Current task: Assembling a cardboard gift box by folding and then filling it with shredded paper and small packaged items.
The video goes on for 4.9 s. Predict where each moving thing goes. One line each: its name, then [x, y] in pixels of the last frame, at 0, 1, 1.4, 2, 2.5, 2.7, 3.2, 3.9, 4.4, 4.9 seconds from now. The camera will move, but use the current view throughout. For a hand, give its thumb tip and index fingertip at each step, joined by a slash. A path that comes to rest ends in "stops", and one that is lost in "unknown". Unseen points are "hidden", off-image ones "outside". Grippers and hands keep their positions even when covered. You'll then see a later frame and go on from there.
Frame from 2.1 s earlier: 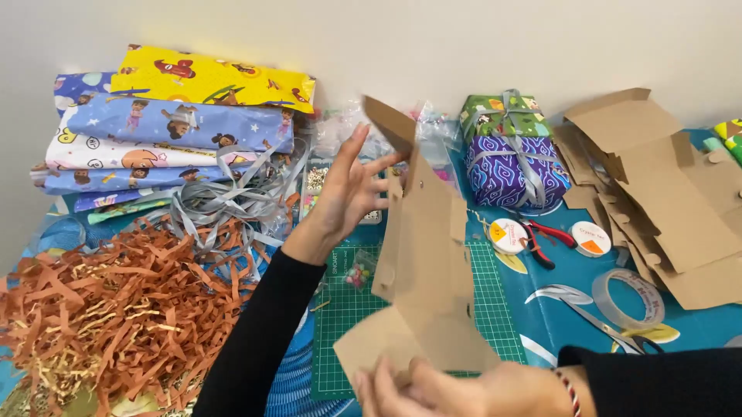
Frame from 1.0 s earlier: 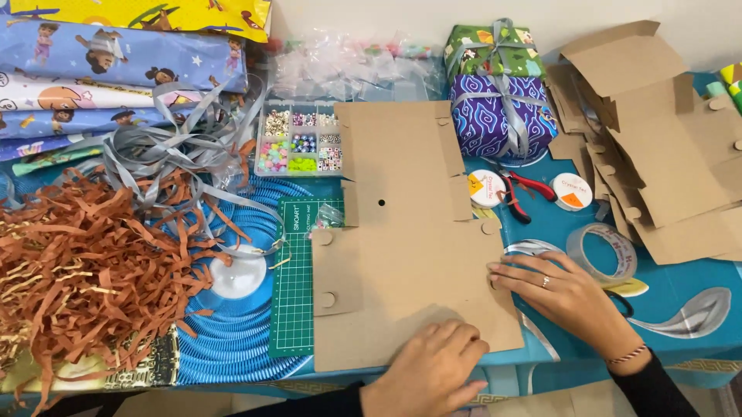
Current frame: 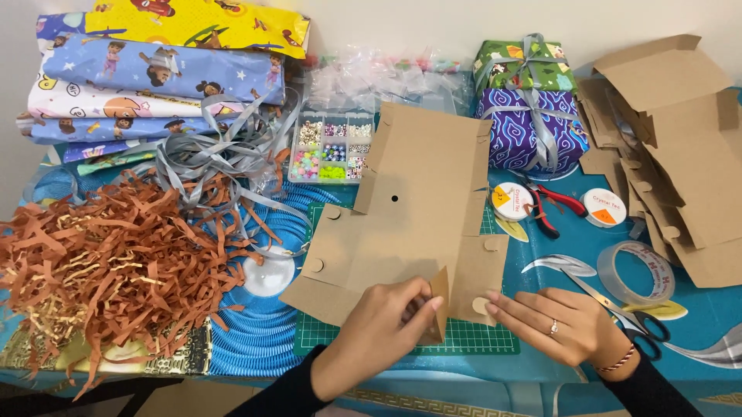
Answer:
brown cardboard gift box: [406, 232] [401, 222] [400, 218] stops
left hand: [439, 303]/[430, 313] [452, 290]/[439, 303] [446, 284]/[430, 302] [451, 290]/[441, 305] [448, 286]/[435, 300] [447, 292]/[434, 306] [444, 287]/[441, 307] [444, 287]/[445, 284] [445, 286]/[443, 268] [433, 268]/[436, 270]
right hand: [506, 322]/[495, 305] [469, 308]/[460, 298] [465, 307]/[457, 296] [464, 314]/[460, 302] [459, 309]/[457, 298] [458, 309]/[458, 299] [462, 310]/[460, 300] [462, 295]/[464, 292] [472, 288]/[465, 283] [487, 227]/[471, 205]

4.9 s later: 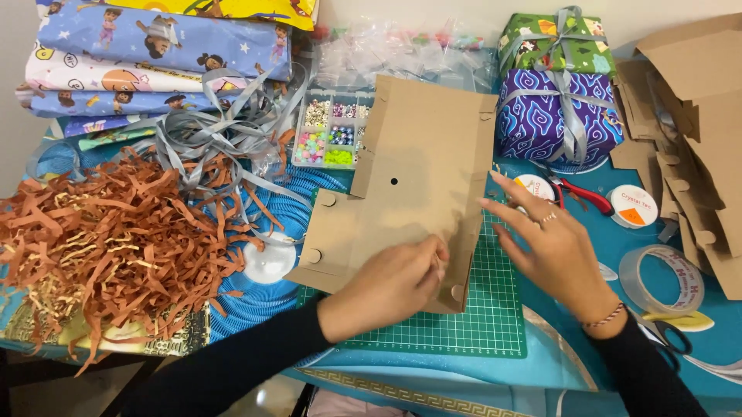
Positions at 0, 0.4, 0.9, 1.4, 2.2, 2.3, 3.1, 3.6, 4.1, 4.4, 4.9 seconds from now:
brown cardboard gift box: [402, 211] [418, 231] [418, 240] [417, 187] [407, 202] [408, 205] [408, 198] [407, 202] [424, 254] [416, 229] [420, 236]
left hand: [439, 268]/[442, 269] [504, 163]/[466, 169] [462, 168]/[457, 174] [467, 227]/[464, 224] [470, 236]/[463, 238] [473, 243]/[463, 239] [470, 241]/[467, 228] [462, 238]/[462, 238] [475, 198]/[459, 191] [537, 138]/[480, 145] [509, 153]/[487, 164]
right hand: [501, 225]/[485, 202] [485, 237]/[477, 234] [492, 237]/[490, 238] [487, 242]/[486, 243] [492, 244]/[483, 242] [498, 246]/[490, 247] [488, 239]/[485, 237] [485, 242]/[475, 233] [483, 235]/[484, 234] [479, 240]/[480, 238] [528, 221]/[516, 214]

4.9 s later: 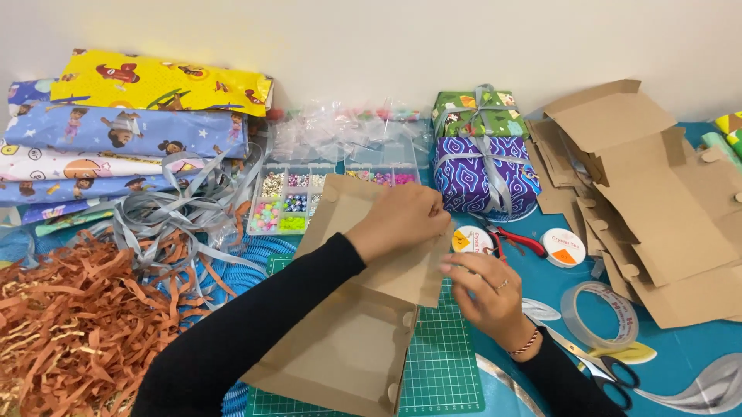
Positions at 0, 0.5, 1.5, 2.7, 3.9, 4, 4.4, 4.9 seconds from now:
brown cardboard gift box: [365, 295] [355, 335] [360, 318] [364, 328] [361, 324] [361, 320] [351, 274] [345, 280]
left hand: [440, 212]/[422, 223] [434, 270]/[431, 283] [454, 240]/[455, 243] [444, 261]/[450, 266] [450, 262]/[450, 263] [450, 262]/[450, 263] [452, 272]/[447, 274] [445, 266]/[455, 244]
right hand: [457, 274]/[444, 268] [468, 278]/[451, 284] [475, 275]/[468, 272] [456, 280]/[454, 276] [458, 271]/[459, 272] [457, 271]/[459, 270] [461, 277]/[462, 273] [459, 271]/[457, 266]

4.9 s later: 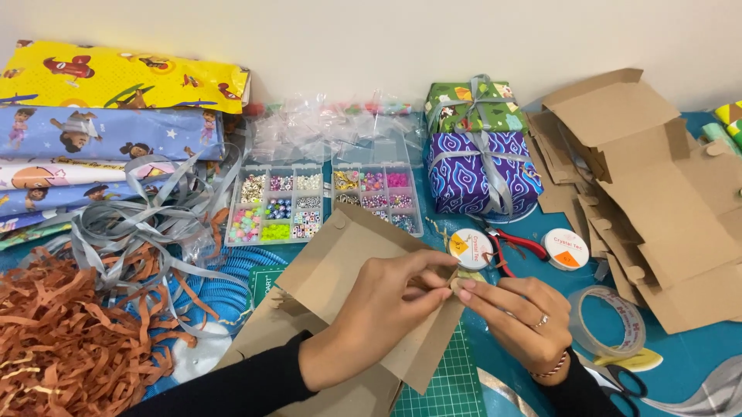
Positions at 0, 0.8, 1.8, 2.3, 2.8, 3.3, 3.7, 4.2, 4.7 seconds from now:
brown cardboard gift box: [336, 307] [333, 324] [346, 354] [315, 290] [298, 288] [289, 334] [296, 334] [297, 326] [288, 346]
left hand: [450, 289]/[460, 263] [448, 309]/[463, 272] [393, 272]/[411, 251] [268, 270]/[242, 216] [247, 268]/[238, 278] [223, 374]/[229, 358] outside outside/[363, 384] [345, 412]/[355, 380]
right hand: [465, 292]/[463, 288] [464, 301]/[458, 297] [468, 279]/[454, 278] [447, 196]/[422, 196] outside outside/[412, 414] outside/[372, 408] outside outside

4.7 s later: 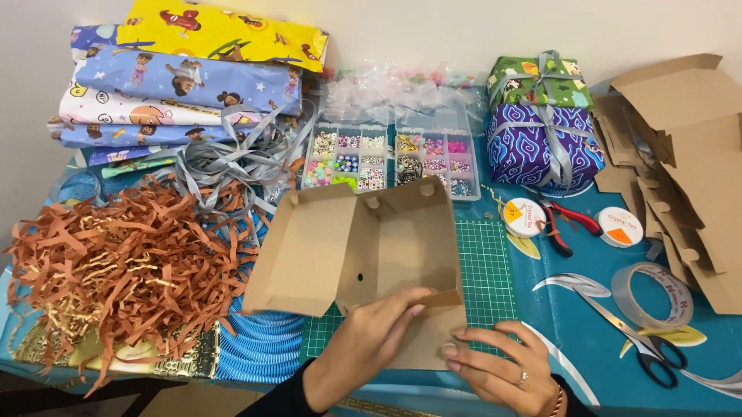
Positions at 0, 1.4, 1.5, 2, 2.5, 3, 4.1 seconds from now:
brown cardboard gift box: [371, 261] [368, 288] [369, 286] [366, 279] [378, 280] [391, 291] [390, 280]
left hand: [419, 316]/[429, 291] [451, 359]/[471, 321] [445, 373]/[461, 339] [386, 331]/[379, 331] [401, 323]/[396, 327] [415, 341]/[416, 350] [432, 327]/[430, 329]
right hand: [454, 362]/[448, 360] [471, 325]/[480, 315] [469, 322]/[465, 307] [421, 345]/[410, 339] [424, 361]/[427, 358] [432, 356]/[429, 354] [450, 351]/[455, 350]

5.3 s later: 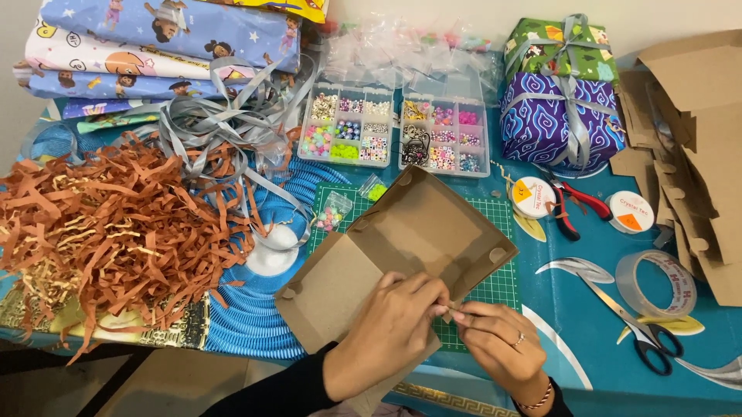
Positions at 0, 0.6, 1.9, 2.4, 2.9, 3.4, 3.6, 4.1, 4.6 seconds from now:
brown cardboard gift box: [388, 264] [392, 261] [403, 252] [448, 245] [450, 245] [435, 303] [436, 305] [416, 245] [439, 232]
left hand: [432, 308]/[439, 314] [448, 300]/[440, 296] [306, 279]/[280, 224] [387, 203]/[422, 137] [397, 201]/[433, 166] [439, 248]/[515, 182] [412, 247]/[508, 176] [378, 183]/[410, 162] [442, 167]/[444, 148]
right hand: [454, 325]/[459, 333] [454, 330]/[450, 329] [422, 311]/[421, 299] [387, 321]/[396, 302] [386, 264]/[408, 279] [354, 277]/[364, 288] [340, 287]/[348, 298] [437, 276]/[467, 306] [523, 161]/[529, 160]

